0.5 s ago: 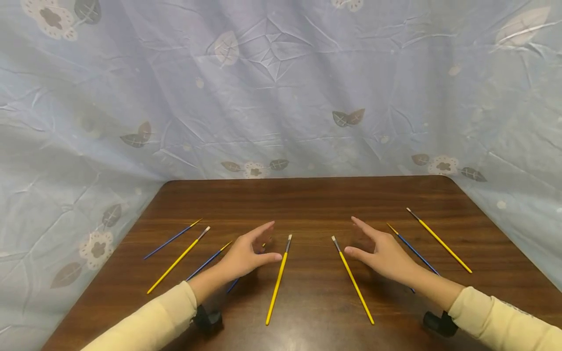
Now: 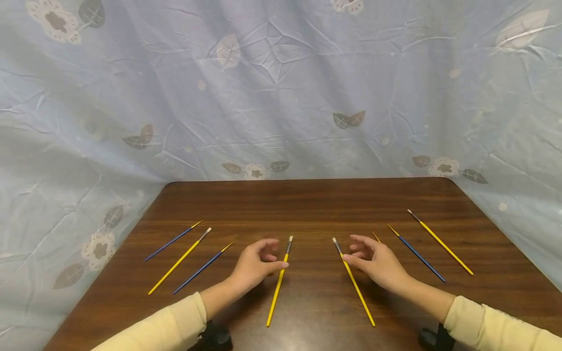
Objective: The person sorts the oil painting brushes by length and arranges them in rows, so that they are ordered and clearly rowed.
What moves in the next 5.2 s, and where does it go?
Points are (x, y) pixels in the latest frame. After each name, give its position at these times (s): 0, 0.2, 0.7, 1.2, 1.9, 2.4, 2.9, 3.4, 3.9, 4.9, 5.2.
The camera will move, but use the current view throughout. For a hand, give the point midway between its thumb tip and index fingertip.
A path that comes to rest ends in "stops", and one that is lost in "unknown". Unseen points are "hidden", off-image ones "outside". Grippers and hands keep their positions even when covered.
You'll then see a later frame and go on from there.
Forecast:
yellow paintbrush: (280, 281) (280, 281) (280, 281) (280, 281) (278, 280) (281, 279) (281, 277) (280, 271) (287, 248) (299, 211) (300, 205)
yellow paintbrush: (354, 282) (354, 282) (354, 282) (354, 281) (356, 281) (357, 280) (359, 279) (355, 274) (350, 252) (336, 209) (332, 205)
left hand: (282, 252) (283, 256) (286, 260) (288, 262) (287, 262) (289, 262) (287, 262) (286, 253) (288, 232) (299, 203) (299, 195)
right hand: (345, 245) (344, 250) (342, 259) (340, 263) (342, 266) (344, 265) (348, 263) (345, 256) (343, 233) (331, 197) (329, 192)

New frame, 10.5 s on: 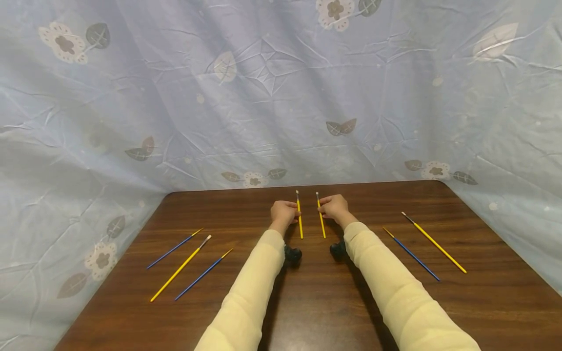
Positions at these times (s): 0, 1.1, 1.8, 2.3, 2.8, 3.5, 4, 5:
left hand: (299, 209) (289, 195) (253, 209) (227, 226) (204, 238) (189, 254) (191, 259) (190, 260)
right hand: (318, 205) (325, 193) (341, 197) (364, 200) (394, 208) (421, 219) (419, 227) (419, 232)

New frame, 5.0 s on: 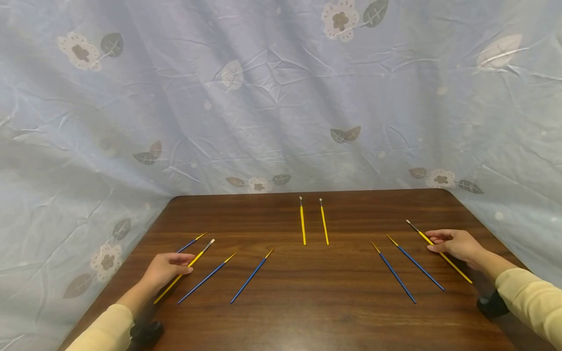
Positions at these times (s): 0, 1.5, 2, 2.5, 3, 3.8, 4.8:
yellow paintbrush: (184, 271) (186, 260) (201, 245) (224, 233) (249, 226) (269, 217) (284, 213)
yellow paintbrush: (439, 252) (438, 241) (425, 230) (406, 223) (385, 217) (360, 213) (341, 211)
left hand: (194, 263) (194, 251) (207, 236) (227, 224) (251, 218) (269, 210) (283, 207)
right hand: (424, 240) (423, 230) (412, 216) (396, 212) (377, 207) (356, 204) (339, 202)

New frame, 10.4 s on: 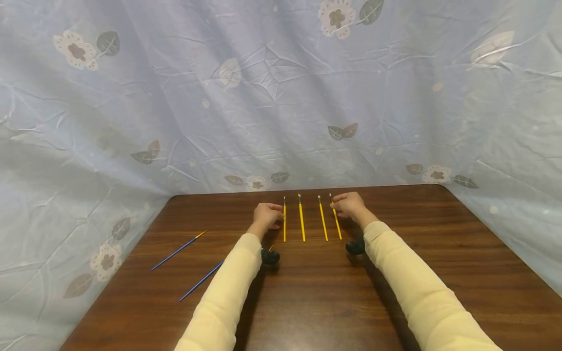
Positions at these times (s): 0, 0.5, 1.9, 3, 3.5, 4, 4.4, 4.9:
left hand: (282, 211) (277, 209) (256, 244) (253, 263) (255, 267) stops
right hand: (331, 201) (336, 199) (366, 222) (385, 252) (383, 256) stops

